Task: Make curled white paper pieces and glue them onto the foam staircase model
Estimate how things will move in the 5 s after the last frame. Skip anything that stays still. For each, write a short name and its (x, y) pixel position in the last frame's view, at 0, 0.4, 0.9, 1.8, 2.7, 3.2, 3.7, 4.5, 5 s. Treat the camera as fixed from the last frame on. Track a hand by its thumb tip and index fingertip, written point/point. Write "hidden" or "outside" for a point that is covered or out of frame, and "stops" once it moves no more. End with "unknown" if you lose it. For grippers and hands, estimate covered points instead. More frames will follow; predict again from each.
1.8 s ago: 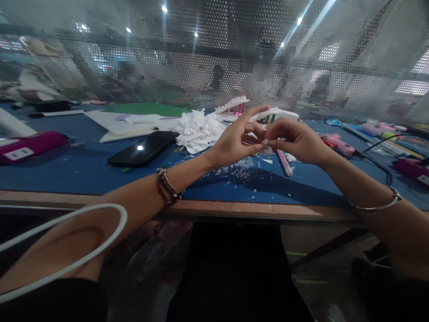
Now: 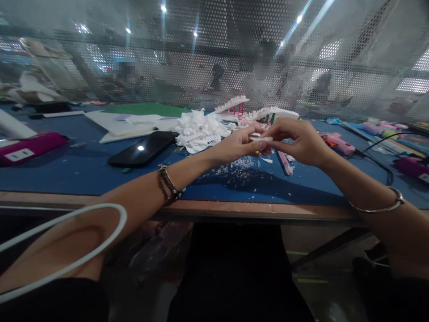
left hand: (269, 143)/(271, 136) (269, 132)/(262, 148) (269, 133)/(261, 150) (265, 136)/(261, 151) (263, 136)/(262, 148) (263, 136)/(262, 146) (260, 141)/(258, 153) stops
right hand: (265, 145)/(262, 142) (266, 143)/(260, 136) (267, 141)/(259, 136) (270, 137)/(267, 142) (270, 133)/(262, 133) (266, 142)/(259, 137) (270, 129)/(271, 137) (270, 136)/(271, 143) (274, 139)/(265, 142)

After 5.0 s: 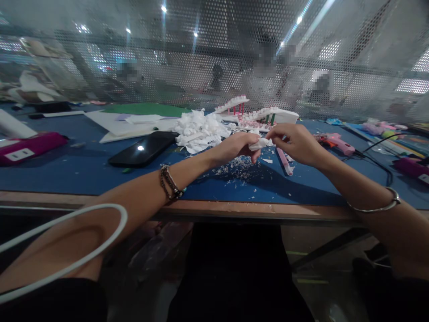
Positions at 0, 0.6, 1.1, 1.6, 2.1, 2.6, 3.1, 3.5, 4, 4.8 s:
left hand: (261, 141)/(257, 154) (263, 140)/(261, 152) (268, 146)/(264, 151) (268, 148)/(260, 159) (267, 149)/(259, 159) (267, 149)/(261, 157) (269, 146)/(261, 157) stops
right hand: (274, 139)/(265, 142) (263, 144)/(260, 140) (264, 141)/(265, 143) (261, 145)/(261, 141) (263, 144)/(266, 143) (268, 137)/(273, 138) (269, 137)/(275, 136) (268, 138)/(276, 137) (268, 135)/(279, 145) (270, 137)/(273, 138)

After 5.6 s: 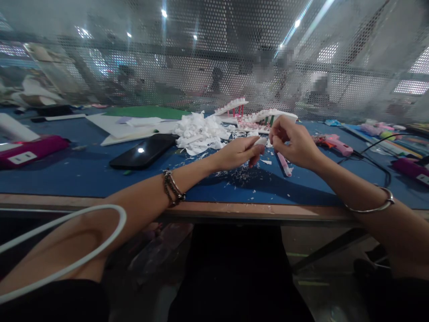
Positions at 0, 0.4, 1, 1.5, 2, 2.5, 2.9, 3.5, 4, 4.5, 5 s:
small white paper piece: (261, 141) (261, 141) (261, 141) (261, 141) (261, 140) (260, 140) (260, 139) (259, 139) (259, 139) (260, 136) (253, 126)
left hand: (267, 146)/(260, 157) (268, 146)/(259, 157) (266, 146)/(261, 156) (267, 147)/(261, 156) (265, 145)/(261, 156) (267, 144)/(261, 155) (267, 144)/(260, 155) (264, 142)/(259, 156) (268, 144)/(257, 152) (264, 141)/(262, 137) (253, 130)/(251, 129)
right hand: (274, 140)/(276, 138) (277, 142)/(275, 138) (270, 142)/(269, 141) (270, 144)/(272, 143) (267, 137)/(273, 139) (270, 140)/(272, 139) (271, 140)/(272, 138) (268, 138)/(271, 139) (268, 145)/(269, 143) (272, 150)/(271, 148) (271, 153)/(268, 151)

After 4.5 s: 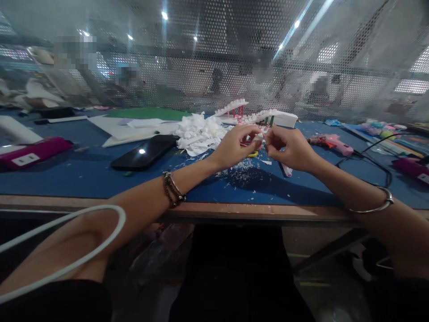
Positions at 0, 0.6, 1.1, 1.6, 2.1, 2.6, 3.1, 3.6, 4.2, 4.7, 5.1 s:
small white paper piece: (259, 136) (252, 127) (240, 118) (236, 115) (232, 109) (231, 108) (231, 100) (230, 95) (232, 86) (249, 98) (251, 104)
yellow-handled scissors: (251, 154) (251, 154) (251, 154) (251, 154) (251, 154) (240, 149) (238, 139) (259, 131) (258, 134) (257, 133) (258, 127)
left hand: (264, 141)/(262, 137) (253, 130)/(251, 129) (238, 117)/(234, 118) (236, 113)/(229, 114) (229, 107)/(226, 111) (225, 107)/(225, 109) (227, 99)/(224, 102) (222, 97)/(222, 94) (224, 97)/(224, 95) (241, 104)/(240, 108) (245, 109)/(244, 115)
right hand: (272, 151)/(271, 148) (271, 153)/(268, 151) (263, 148)/(263, 147) (256, 133)/(249, 136) (243, 140)/(245, 140) (240, 148)/(246, 145) (250, 145)/(250, 139) (256, 140)/(267, 145) (250, 150)/(264, 147) (246, 146)/(261, 146) (248, 144)/(265, 148)

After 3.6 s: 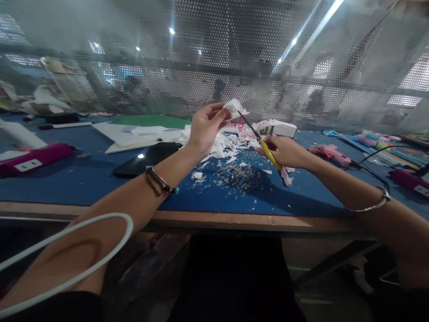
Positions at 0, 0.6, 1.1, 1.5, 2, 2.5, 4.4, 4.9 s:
small white paper piece: (234, 107) (236, 100) (252, 112) (254, 117) (253, 120) (250, 120) (248, 129) (253, 172)
yellow-handled scissors: (263, 145) (266, 151) (265, 151) (266, 148) (269, 149) (271, 148) hidden (240, 148)
left hand: (227, 109)/(227, 107) (228, 109)/(229, 109) (245, 117)/(244, 120) (248, 122)/(247, 126) (246, 122)/(244, 124) (249, 125)/(241, 126) (253, 132)/(254, 130) (258, 179)/(252, 174)
right hand: (258, 150)/(268, 155) (252, 160)/(265, 157) (249, 157)/(263, 156) (251, 154)/(266, 158) (253, 150)/(272, 161) (254, 148)/(275, 162) unknown

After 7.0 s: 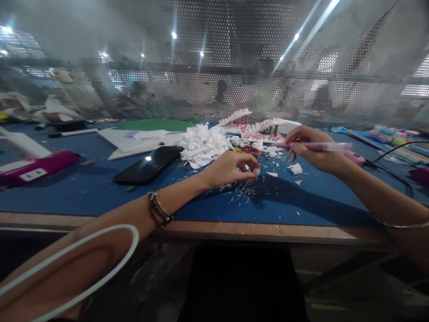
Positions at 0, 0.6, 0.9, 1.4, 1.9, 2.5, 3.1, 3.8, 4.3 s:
pink pen: (314, 146) (308, 159) (309, 159) (310, 160) (312, 162) (312, 164) (305, 169) (307, 167) (312, 164)
left hand: (258, 177)/(260, 173) (261, 173)/(260, 166) (260, 173)/(259, 166) (263, 174)/(261, 169) (262, 174)/(260, 168) (261, 176)/(258, 170) (260, 176)/(256, 170) (261, 175)/(253, 169) (260, 172)/(254, 165)
right hand: (289, 148)/(285, 148) (278, 160)/(276, 162) (279, 158)/(276, 163) (280, 159)/(276, 165) (279, 161)/(273, 166) (277, 163)/(270, 168) (273, 170)/(266, 171) (273, 169)/(265, 171) (277, 162)/(269, 165)

